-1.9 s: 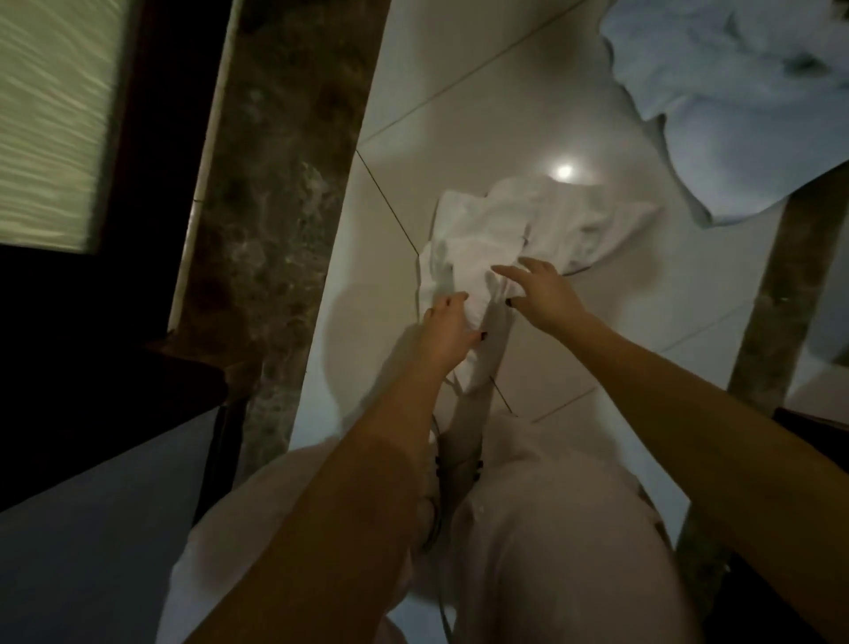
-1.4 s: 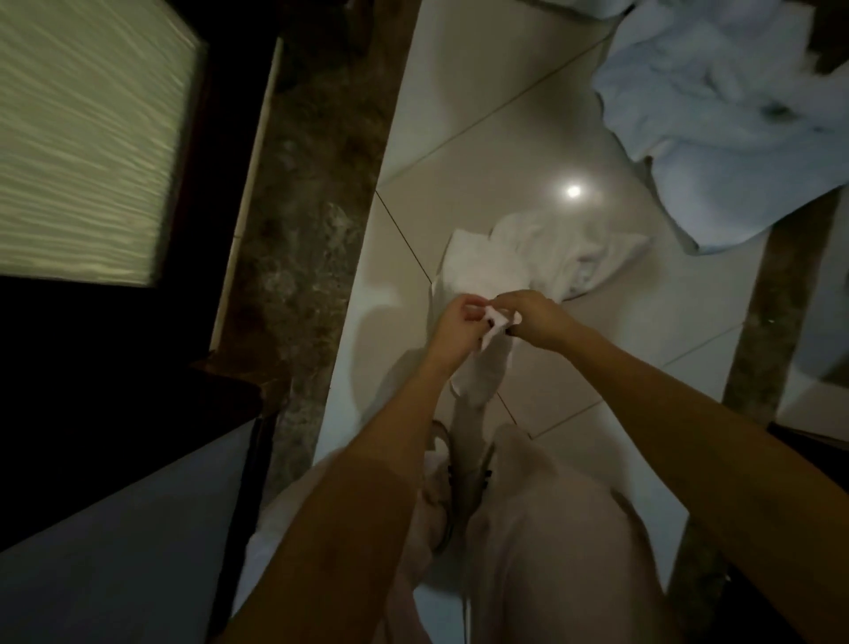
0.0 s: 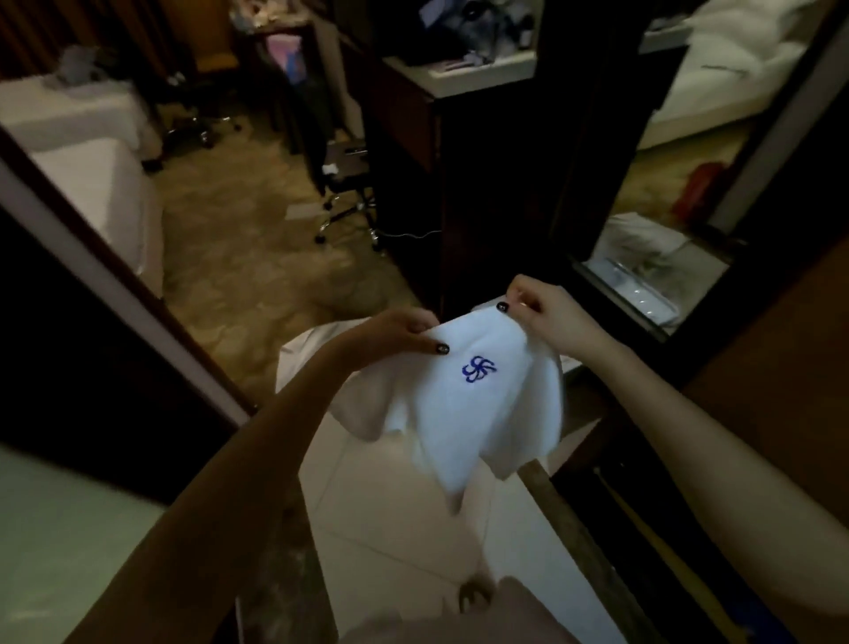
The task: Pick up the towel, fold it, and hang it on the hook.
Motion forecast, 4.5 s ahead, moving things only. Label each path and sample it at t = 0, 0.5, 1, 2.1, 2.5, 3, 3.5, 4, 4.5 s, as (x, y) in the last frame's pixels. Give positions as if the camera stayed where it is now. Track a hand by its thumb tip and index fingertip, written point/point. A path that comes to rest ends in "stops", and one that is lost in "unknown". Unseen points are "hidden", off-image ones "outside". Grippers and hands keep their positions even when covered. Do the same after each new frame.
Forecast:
white hand towel with blue logo: (462, 398) (572, 470) outside outside outside outside outside outside outside
left hand: (444, 346)/(443, 342) (581, 372)/(553, 377) (696, 438)/(665, 445) outside outside outside outside outside outside
right hand: (502, 309)/(512, 315) (737, 448)/(762, 488) outside outside outside outside outside outside outside

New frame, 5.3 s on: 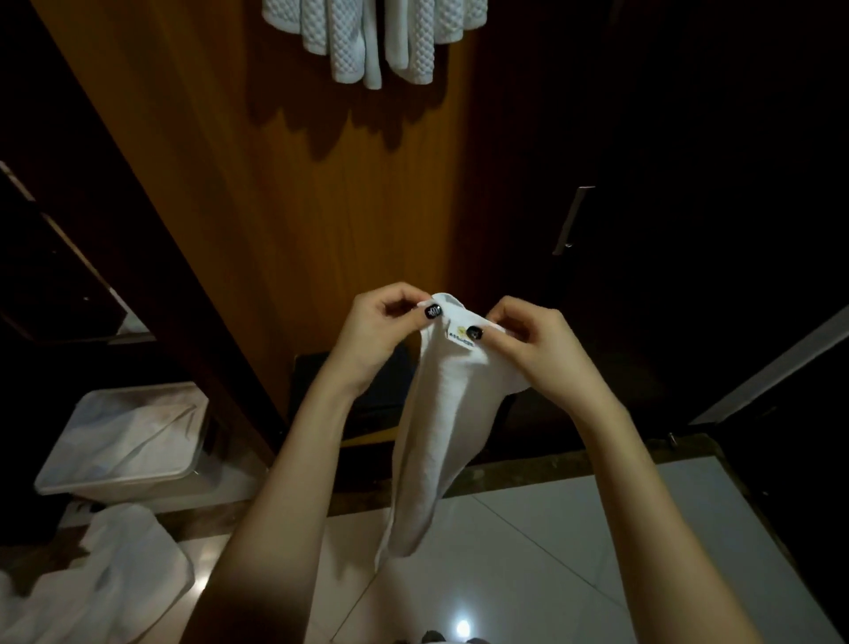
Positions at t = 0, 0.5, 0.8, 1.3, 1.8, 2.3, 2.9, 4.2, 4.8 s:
white hand towel with blue logo: (444, 412) (412, 374) (438, 378) (456, 372) (447, 378) (400, 382) (399, 391) (409, 285) (431, 278)
left hand: (435, 309)/(441, 305) (355, 277)/(357, 276) (340, 280)/(340, 282) (368, 271)/(369, 265) (365, 298)/(373, 303) (389, 265)/(399, 254) (394, 254)/(394, 246) (368, 176)/(370, 152) (424, 72)/(420, 26)
right hand: (473, 326)/(482, 338) (506, 311)/(518, 330) (503, 272)/(511, 292) (539, 251)/(552, 254) (510, 281)/(515, 289) (450, 290)/(436, 281) (396, 255)/(404, 254) (428, 148)/(443, 140) (478, 81)/outside

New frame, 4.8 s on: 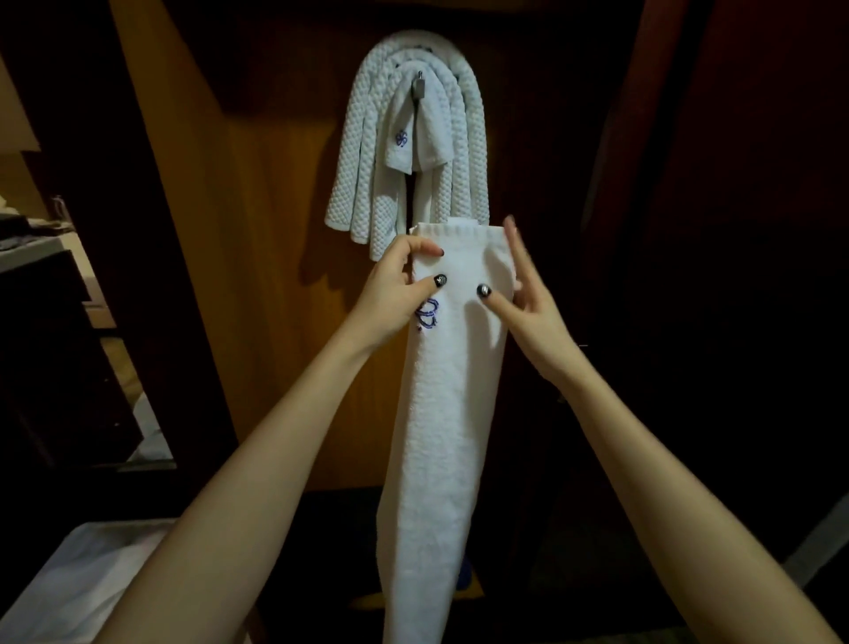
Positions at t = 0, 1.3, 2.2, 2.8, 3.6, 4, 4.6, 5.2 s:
white hand towel with blue logo: (442, 432) (496, 422) (483, 390) (497, 376) (480, 421) (477, 427) (463, 448) (463, 443)
left hand: (439, 279)/(438, 256) (463, 421)/(453, 456) (435, 425)/(436, 422) (464, 445)/(445, 469) (398, 477)/(393, 493) (382, 495)/(378, 490) (381, 530)/(376, 510) (388, 541)/(405, 515)
right hand: (478, 288)/(501, 226) (526, 286)/(523, 247) (507, 262)/(507, 235) (541, 236)/(547, 209) (596, 294)/(607, 271) (598, 296)/(613, 274) (608, 291)/(614, 275) (585, 280)/(607, 257)

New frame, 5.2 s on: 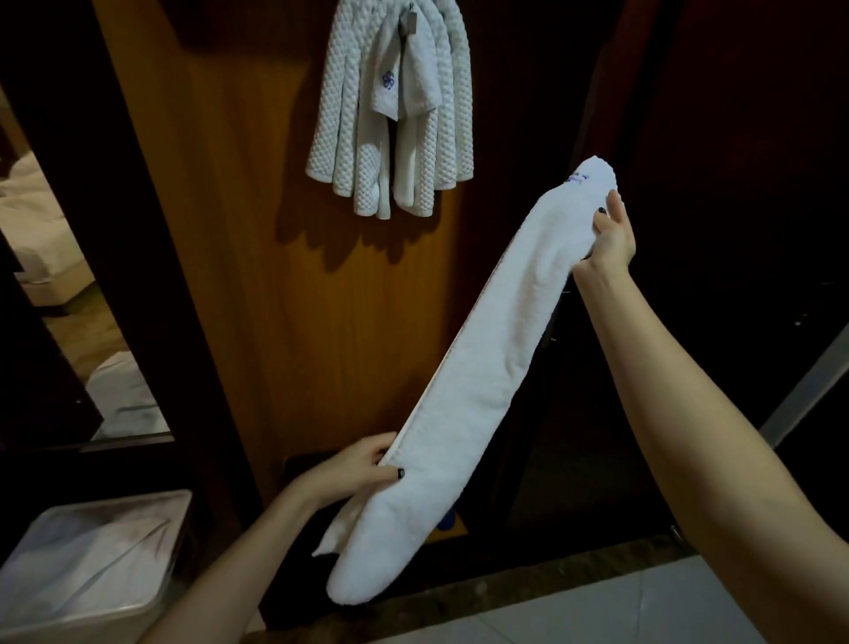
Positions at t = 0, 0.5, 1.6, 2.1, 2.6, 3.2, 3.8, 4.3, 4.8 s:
white hand towel with blue logo: (475, 378) (500, 391) (503, 371) (499, 372) (493, 362) (480, 365) (424, 247) (407, 62) outside
left hand: (409, 472)/(422, 449) (439, 509)/(433, 504) (408, 477)/(386, 479) (393, 470)/(399, 462) (414, 489)/(409, 478) (380, 466)/(369, 480) (286, 277)/(288, 270) (226, 54)/(230, 68) outside
right hand: (586, 219)/(603, 197) (591, 233)/(603, 210) (613, 227)/(627, 207) (603, 231)/(620, 212) (580, 218)/(596, 201) (593, 224)/(609, 204) (610, 170)/(625, 151) (574, 43)/(612, 12) outside

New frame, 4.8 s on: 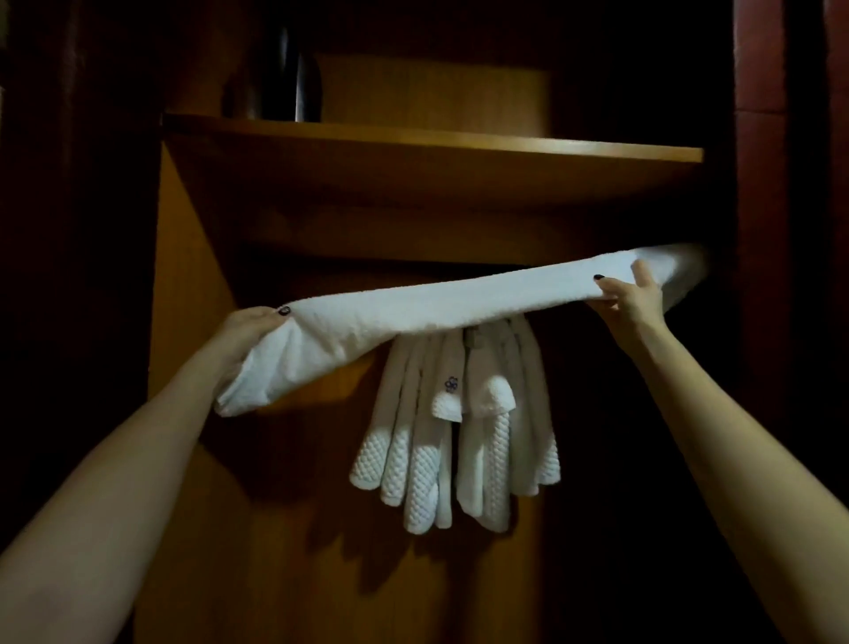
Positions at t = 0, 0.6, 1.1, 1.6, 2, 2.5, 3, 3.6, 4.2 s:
white hand towel with blue logo: (458, 303) (440, 331) (435, 379) (470, 389) (480, 401) (498, 415) (499, 458) outside outside
left hand: (286, 315)/(290, 323) (326, 367)/(328, 373) (395, 437)/(396, 456) (456, 363)/(437, 323) (438, 320)/(456, 310) (441, 416)/(425, 382) (440, 503)/(430, 487) outside outside
right hand: (596, 283)/(630, 265) (557, 381)/(567, 373) (550, 427)/(551, 430) (494, 362)/(504, 324) (519, 335)/(510, 333) (505, 422)/(509, 386) (479, 507)/(485, 477) outside outside

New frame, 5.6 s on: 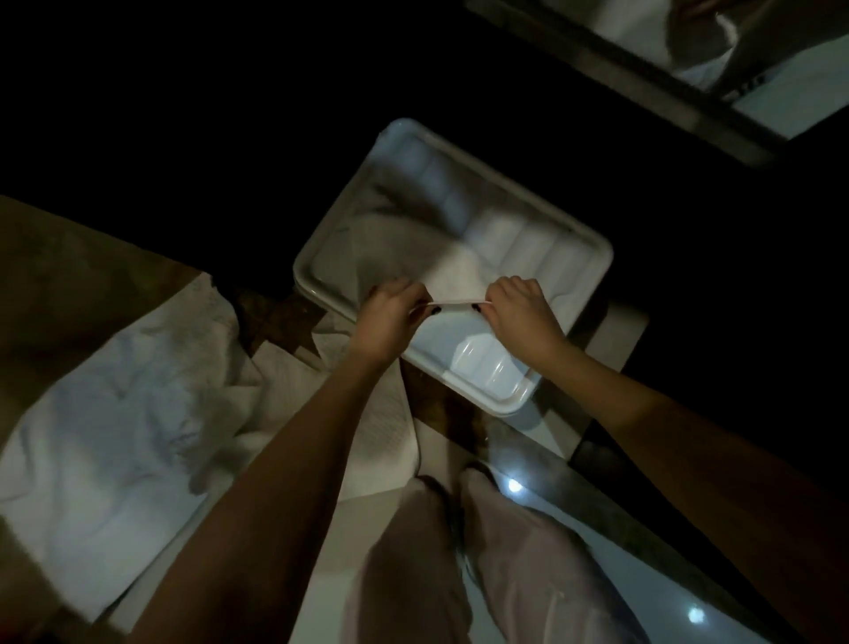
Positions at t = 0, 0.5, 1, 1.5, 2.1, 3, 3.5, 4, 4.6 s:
small white washcloth with blue logo: (422, 266) (451, 473) hidden hidden hidden hidden hidden hidden hidden
left hand: (431, 309)/(422, 309) (445, 356)/(404, 348) outside unknown
right hand: (483, 302)/(495, 307) (644, 432)/(653, 411) unknown

